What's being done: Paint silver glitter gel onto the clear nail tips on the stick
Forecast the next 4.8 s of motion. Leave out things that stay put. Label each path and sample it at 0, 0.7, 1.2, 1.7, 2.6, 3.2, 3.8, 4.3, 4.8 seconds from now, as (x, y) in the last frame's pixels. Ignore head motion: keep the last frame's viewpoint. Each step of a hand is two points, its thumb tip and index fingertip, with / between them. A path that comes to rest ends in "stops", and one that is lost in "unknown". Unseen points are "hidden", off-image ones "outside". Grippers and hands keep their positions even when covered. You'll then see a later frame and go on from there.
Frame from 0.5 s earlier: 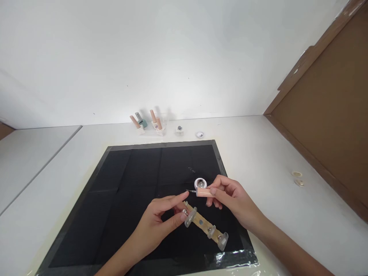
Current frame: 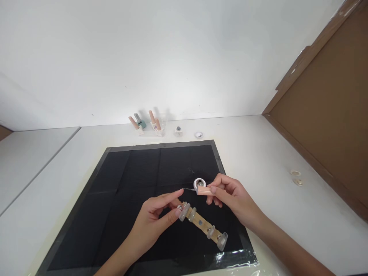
peach-handled gel brush: (207, 191) (212, 184) (215, 184) (214, 184) (218, 199) (214, 213) (213, 213) (217, 188) (212, 197)
clear nail tip on metal holder: (185, 212) (173, 195) (165, 187) (177, 207) (185, 214) (192, 217) (192, 217) (191, 208) (189, 205)
left hand: (182, 209)/(186, 191) (173, 194)/(177, 186) (167, 187)/(165, 176) (177, 205)/(174, 187) (185, 212)/(185, 212) (189, 217)/(189, 217) (190, 218)/(190, 217) (187, 211)/(188, 211) (184, 208)/(186, 206)
right hand: (208, 185)/(212, 194) (212, 183)/(213, 189) (216, 181)/(216, 187) (215, 183)/(214, 186) (219, 201)/(218, 201) (214, 214)/(213, 216) (214, 211)/(213, 215) (218, 186)/(214, 189) (209, 196)/(210, 197)

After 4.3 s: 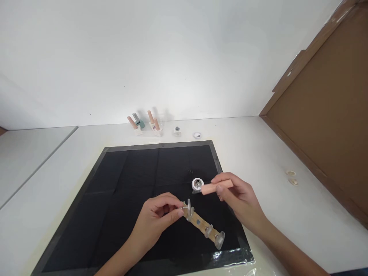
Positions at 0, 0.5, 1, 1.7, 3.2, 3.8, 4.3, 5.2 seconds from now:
peach-handled gel brush: (214, 187) (209, 196) (209, 200) (209, 200) (216, 203) (216, 206) (214, 198) (217, 185)
clear nail tip on metal holder: (189, 207) (187, 204) (192, 216) (192, 216) (191, 218) (190, 217) (192, 220) (187, 206)
left hand: (185, 210)/(186, 209) (182, 207)/(184, 205) (188, 217)/(193, 215) (188, 219)/(192, 216) (189, 217)/(190, 214) (187, 217)/(188, 216) (188, 221)/(190, 218) (183, 209)/(184, 207)
right hand: (215, 185)/(211, 188) (207, 195)/(207, 195) (203, 199)/(208, 207) (202, 200)/(206, 208) (214, 204)/(213, 210) (214, 206)/(215, 211) (212, 196)/(212, 202) (215, 182)/(214, 187)

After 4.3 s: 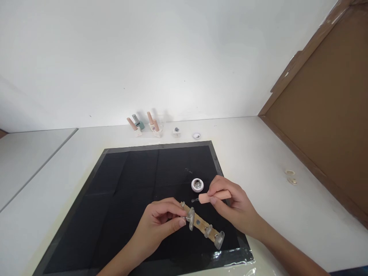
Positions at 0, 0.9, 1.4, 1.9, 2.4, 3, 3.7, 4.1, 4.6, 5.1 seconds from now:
peach-handled gel brush: (212, 197) (216, 184) (210, 180) (208, 181) (212, 177) (210, 195) (204, 204) (207, 203) stops
clear nail tip on metal holder: (191, 219) (187, 206) (181, 202) (181, 201) (181, 203) (183, 204) (183, 207) (183, 207) (185, 210) (187, 211)
left hand: (187, 220)/(189, 217) (183, 208)/(183, 206) (179, 201)/(179, 198) (179, 200)/(179, 198) (179, 199)/(180, 198) (181, 202)/(181, 200) (181, 201)/(185, 203) (181, 202)/(184, 203) (181, 205)/(183, 204) (182, 208)/(185, 206)
right hand: (211, 195)/(211, 201) (213, 181)/(213, 186) (207, 179)/(206, 185) (205, 182)/(203, 188) (210, 171)/(209, 178) (214, 201)/(209, 201) (205, 207)/(200, 207) (208, 205)/(207, 212) (208, 207)/(203, 212) (210, 207)/(206, 214)

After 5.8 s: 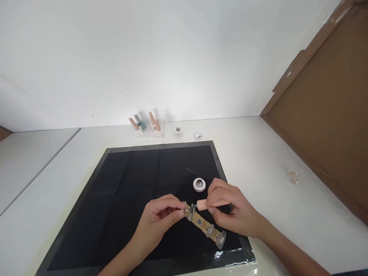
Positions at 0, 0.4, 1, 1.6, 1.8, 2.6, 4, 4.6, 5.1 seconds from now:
peach-handled gel brush: (210, 204) (212, 212) (212, 213) (211, 208) (214, 195) (213, 209) (210, 208) (215, 204) (214, 204)
clear nail tip on metal holder: (190, 212) (190, 211) (191, 212) (191, 213) (191, 212) (187, 210) (189, 208) (187, 207) (186, 205)
left hand: (186, 212)/(189, 210) (185, 211)/(189, 208) (186, 212)/(190, 210) (186, 211)/(189, 209) (186, 210)/(189, 207) (186, 206)/(189, 207) stops
right hand: (212, 206)/(208, 211) (216, 211)/(212, 220) (216, 211)/(212, 222) (215, 208)/(211, 216) (215, 197)/(209, 200) (214, 209)/(211, 215) (212, 207)/(210, 212) (217, 203)/(213, 211) (216, 204)/(210, 212)

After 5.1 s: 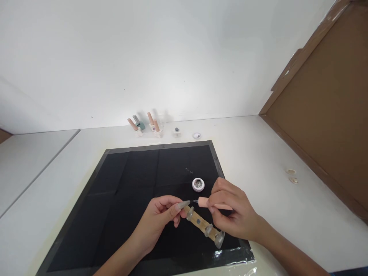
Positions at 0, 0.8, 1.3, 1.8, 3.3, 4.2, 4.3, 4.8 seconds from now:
peach-handled gel brush: (212, 203) (210, 198) (212, 201) (212, 208) (211, 212) (210, 210) (213, 195) (211, 200)
clear nail tip on metal holder: (184, 205) (182, 205) (184, 208) (186, 211) (189, 213) stops
left hand: (183, 203)/(187, 210) (185, 205)/(187, 209) (185, 205)/(186, 207) (184, 209)/(184, 209) (187, 212)/(185, 212) stops

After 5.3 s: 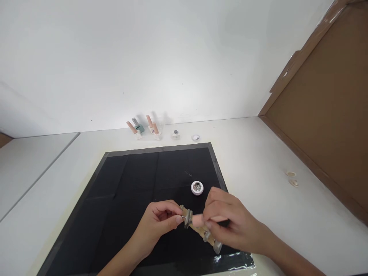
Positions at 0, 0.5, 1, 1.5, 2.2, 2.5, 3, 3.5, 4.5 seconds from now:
peach-handled gel brush: (206, 219) (207, 224) (211, 211) (211, 203) (209, 219) (208, 219) (212, 206) (213, 201) (224, 199)
clear nail tip on metal holder: (187, 219) (186, 220) (185, 220) (184, 219) (182, 220) (182, 220) (182, 223) (181, 223) (194, 254)
left hand: (185, 217)/(184, 217) (184, 218)/(184, 217) (184, 217)/(185, 219) (184, 217)/(186, 220) (183, 218)/(186, 221) (183, 218)/(186, 222) (183, 220)/(185, 224) (182, 220)/(184, 224) (194, 249)/(197, 243)
right hand: (209, 214)/(206, 226) (209, 215)/(208, 226) (210, 208)/(210, 218) (211, 207)/(209, 216) (211, 209)/(210, 220) (211, 209)/(210, 219) (212, 202)/(211, 212) (213, 198)/(213, 207) (224, 194)/(225, 203)

